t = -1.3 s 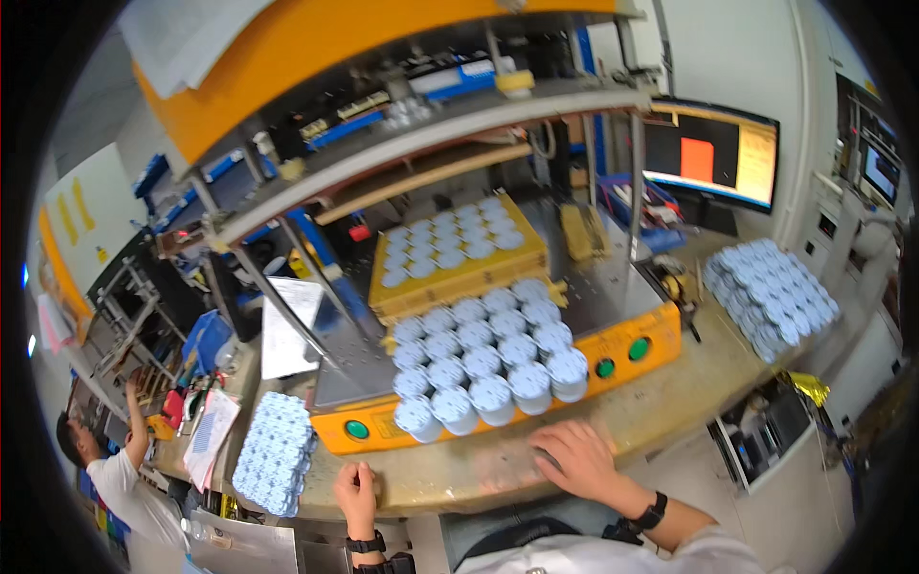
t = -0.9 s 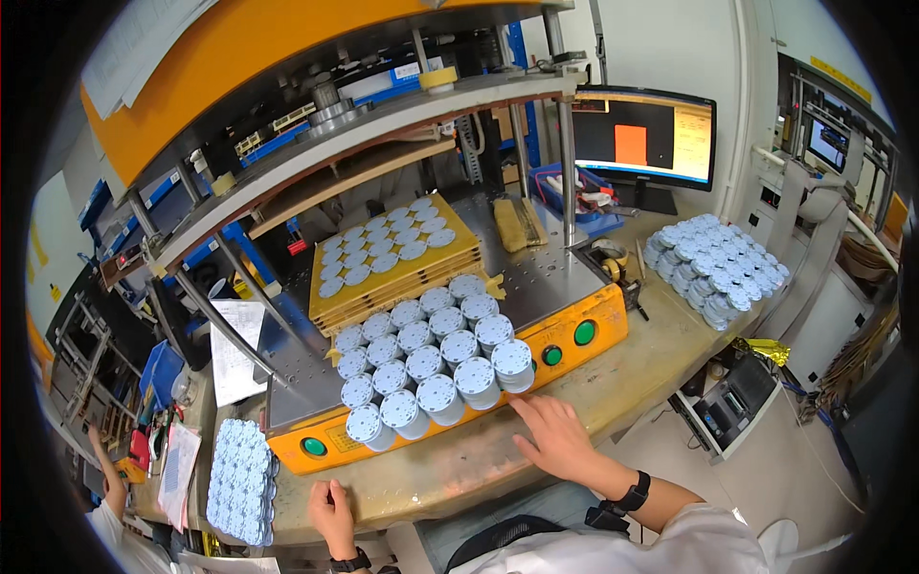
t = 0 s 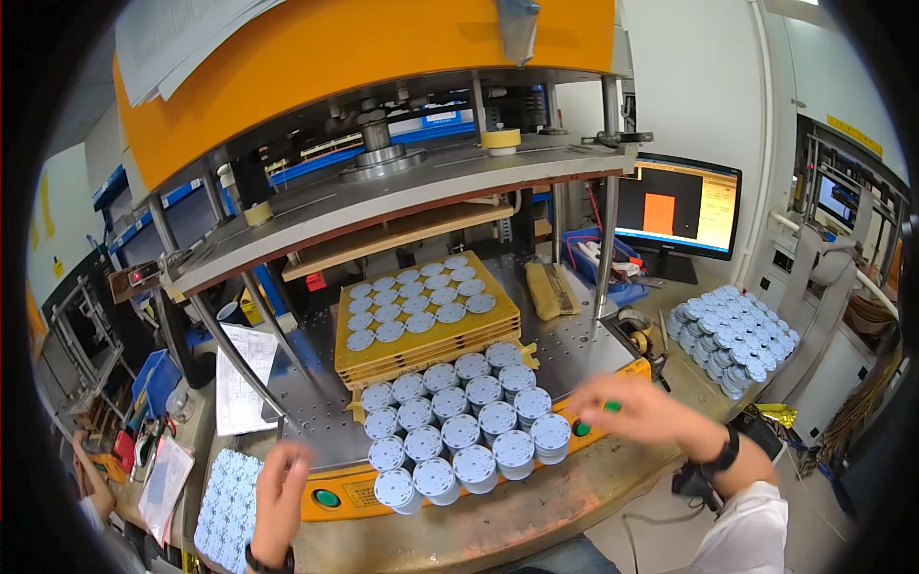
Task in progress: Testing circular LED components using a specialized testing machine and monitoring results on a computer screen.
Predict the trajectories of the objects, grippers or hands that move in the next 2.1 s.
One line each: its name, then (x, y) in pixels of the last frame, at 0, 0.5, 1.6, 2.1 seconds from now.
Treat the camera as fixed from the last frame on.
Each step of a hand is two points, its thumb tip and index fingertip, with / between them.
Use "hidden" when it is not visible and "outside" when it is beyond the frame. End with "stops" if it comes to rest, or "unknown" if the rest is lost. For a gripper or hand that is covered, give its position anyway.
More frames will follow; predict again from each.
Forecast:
sheet of white circular LED boards: (416, 301) (415, 303) (461, 433) (461, 433)
left hand: (304, 464)/(310, 462) (356, 348)/(354, 338) (317, 397)/(319, 378) (341, 334)/(364, 333)
right hand: (582, 424)/(570, 412) (484, 322)/(482, 300) (534, 327)/(530, 299) (495, 290)/(494, 297)

